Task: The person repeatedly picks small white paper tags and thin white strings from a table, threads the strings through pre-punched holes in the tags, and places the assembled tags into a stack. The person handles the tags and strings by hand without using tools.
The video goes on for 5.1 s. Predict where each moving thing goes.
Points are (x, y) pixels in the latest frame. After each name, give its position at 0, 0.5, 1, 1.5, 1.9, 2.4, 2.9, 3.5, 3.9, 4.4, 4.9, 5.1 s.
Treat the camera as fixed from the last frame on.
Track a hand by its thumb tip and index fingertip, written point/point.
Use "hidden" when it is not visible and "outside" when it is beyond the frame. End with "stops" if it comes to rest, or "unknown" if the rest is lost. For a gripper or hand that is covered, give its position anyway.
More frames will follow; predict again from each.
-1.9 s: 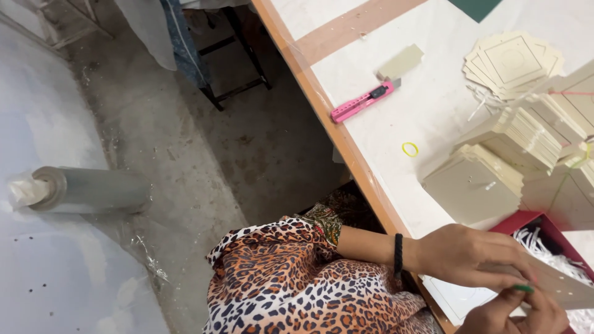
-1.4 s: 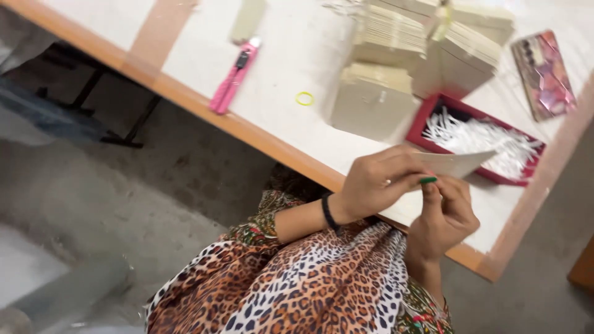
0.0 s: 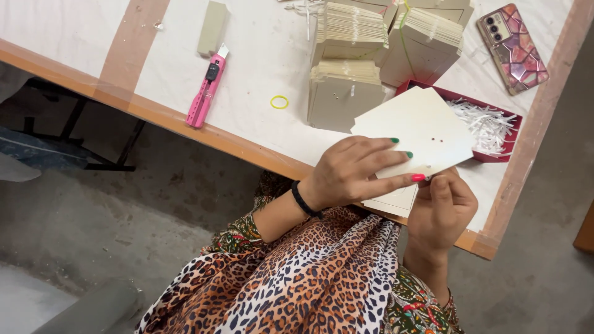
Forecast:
cream paper tag: (413, 137) (431, 117) (429, 126) (442, 127) (448, 121) hidden hidden hidden hidden hidden hidden hidden
thin white string: (428, 178) (426, 174) (424, 171) hidden hidden hidden hidden (420, 185) (416, 179) (424, 179) (417, 182) (418, 180)
left hand: (396, 179)/(420, 175) (427, 172)/(427, 156) (418, 161)/(412, 151) (426, 190)/(443, 178) (416, 187)/(441, 177) unknown
right hand: (442, 179)/(429, 167) (440, 169)/(431, 164) (422, 171)/(421, 167) (454, 183)/(439, 171) (455, 172)/(441, 148) (477, 182)/(471, 174) (474, 187)/(476, 182) (431, 183)/(422, 175) (422, 184)/(422, 176) (419, 186)/(417, 187) (406, 196)/(411, 181) (409, 188)/(412, 181)

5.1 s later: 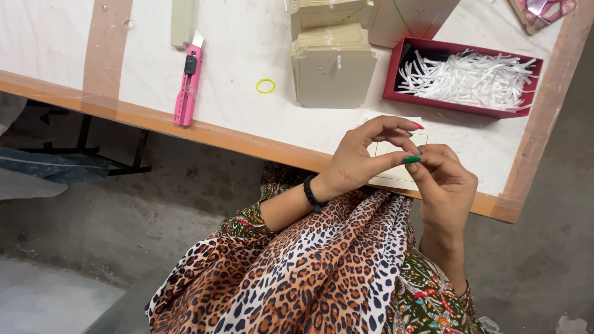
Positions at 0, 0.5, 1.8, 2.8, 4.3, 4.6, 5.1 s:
cream paper tag: (397, 156) (397, 156) (417, 148) (431, 142) (484, 120) (469, 132) (473, 138)
thin white string: (419, 154) (430, 141) hidden (419, 159) hidden hidden hidden
left hand: (409, 157)/(415, 125) (409, 162)/(412, 104) (395, 125)/(389, 114) (391, 148)/(406, 142) (452, 137)/(464, 124) (418, 138)/(440, 124) (421, 145)/(453, 135)
right hand: (411, 164)/(413, 155) (422, 150)/(426, 148) (452, 121)/(455, 120) (418, 157)/(424, 161) (489, 141)/(484, 145) (481, 139)/(480, 144) (484, 142)/(485, 147)

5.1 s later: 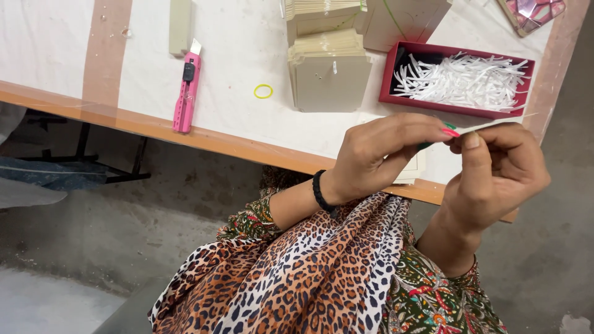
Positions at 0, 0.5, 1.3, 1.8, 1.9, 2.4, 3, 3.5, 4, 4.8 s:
cream paper tag: (464, 131) (452, 115) (441, 79) (456, 118) (448, 121) (439, 114) (425, 105) (354, 104) (326, 82) (326, 82)
thin white string: hidden hidden hidden (436, 145) (435, 143) (442, 153) (434, 151) (368, 99) (324, 64) (324, 64)
left hand: (414, 140)/(445, 128) (424, 165)/(444, 158) (444, 144)/(440, 128) (425, 137)/(420, 130) (422, 136)/(419, 127) (428, 151)/(423, 145) (420, 152)/(419, 142) (343, 129)/(336, 124) (319, 116)/(301, 83) (361, 113)/(362, 93)
right hand: (476, 135)/(477, 140) (471, 149)/(474, 137) (452, 143)/(453, 145) (446, 152)/(448, 145) (449, 149)/(450, 148) (437, 162)/(445, 151) (433, 154)/(442, 151) (388, 99)/(392, 94) (401, 57)/(406, 39) (444, 73)/(449, 69)

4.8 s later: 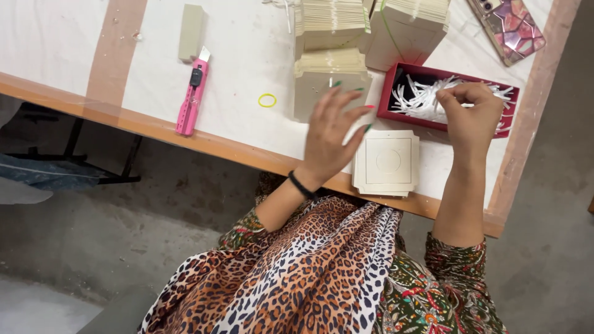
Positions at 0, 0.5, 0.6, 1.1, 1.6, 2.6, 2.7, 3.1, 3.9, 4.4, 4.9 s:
thin white string: (435, 98) (442, 104) (442, 105) (456, 119) (453, 142) (447, 140) (444, 140) (453, 143) (436, 154) (432, 155) (431, 152)
left hand: (365, 126)/(367, 107) (431, 110)/(440, 86) (431, 108)/(443, 82) (439, 134)/(462, 131) (442, 147)/(450, 136) (431, 146)/(436, 138) (432, 143)/(432, 138) (426, 138)/(426, 134) (430, 157)/(436, 141) (424, 150)/(426, 141) (422, 151)/(431, 140)
right hand: (440, 96)/(444, 93) (449, 99)/(447, 103) (447, 99)/(446, 103) (469, 116)/(462, 120) (441, 141)/(445, 140) (438, 144)/(445, 139) (435, 145)/(442, 140) (450, 146)/(445, 142) (422, 158)/(426, 149) (433, 156)/(429, 145) (423, 157)/(427, 152)

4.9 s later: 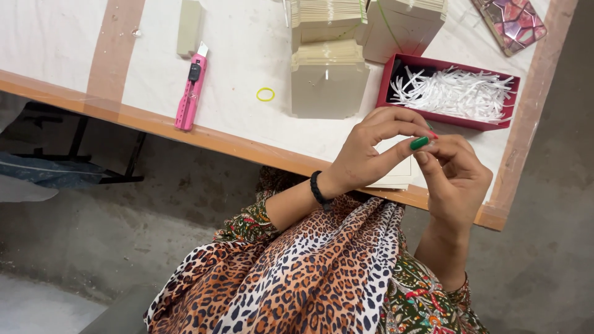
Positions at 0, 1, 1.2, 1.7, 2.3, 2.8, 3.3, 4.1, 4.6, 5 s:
cream paper tag: (392, 165) (339, 153) (338, 152) (341, 140) (334, 86) (323, 86) stops
cream paper tag: hidden (387, 156) (387, 156) (387, 156) (387, 156) (378, 156) (387, 150) (413, 148) (422, 148) (427, 149)
thin white string: (427, 147) (426, 135) (421, 135) (440, 142) hidden hidden hidden hidden hidden hidden
left hand: (418, 145)/(426, 134) (418, 141)/(418, 135) (409, 137)/(410, 117) (329, 170)/(341, 153) (335, 94)/(322, 67) (381, 139)/(383, 105) (395, 135)/(403, 115) (407, 151)/(407, 142) (406, 157)/(412, 142) (408, 161)/(414, 146)
right hand: (420, 151)/(424, 146) (417, 148)/(419, 140) (424, 140)/(420, 145) (442, 148)/(446, 147) (391, 129)/(393, 127) (400, 125)/(402, 117) (412, 137)/(414, 137) (408, 152)/(421, 144) (436, 150)/(438, 156) (437, 152)/(439, 154)

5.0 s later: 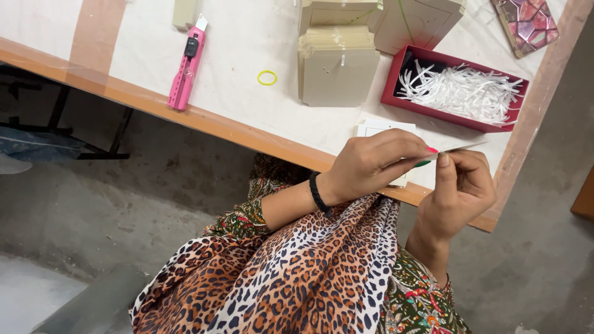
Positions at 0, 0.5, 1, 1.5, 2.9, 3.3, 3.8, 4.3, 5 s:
cream paper tag: (438, 154) (430, 119) (433, 109) (436, 145) (369, 114) (337, 83) stops
thin white string: hidden hidden hidden (434, 156) hidden (341, 66) (347, 60) stops
thin white string: hidden hidden hidden hidden hidden hidden (427, 62) (424, 122) (420, 144)
left hand: (417, 164)/(425, 150) (408, 170)/(425, 159) (434, 152)/(434, 135) (421, 147)/(422, 138) (358, 122)/(342, 103) (319, 91)/(303, 67) (327, 94)/(312, 70) (397, 152)/(413, 148) (408, 148)/(416, 136)
right hand: (444, 156)/(446, 159) (448, 162)/(445, 151) (444, 156)/(438, 161) (448, 158)/(443, 153) (409, 105)/(413, 109) (370, 65)/(381, 50) (427, 68)/(432, 72) (426, 133)/(422, 134) (410, 147)/(412, 145)

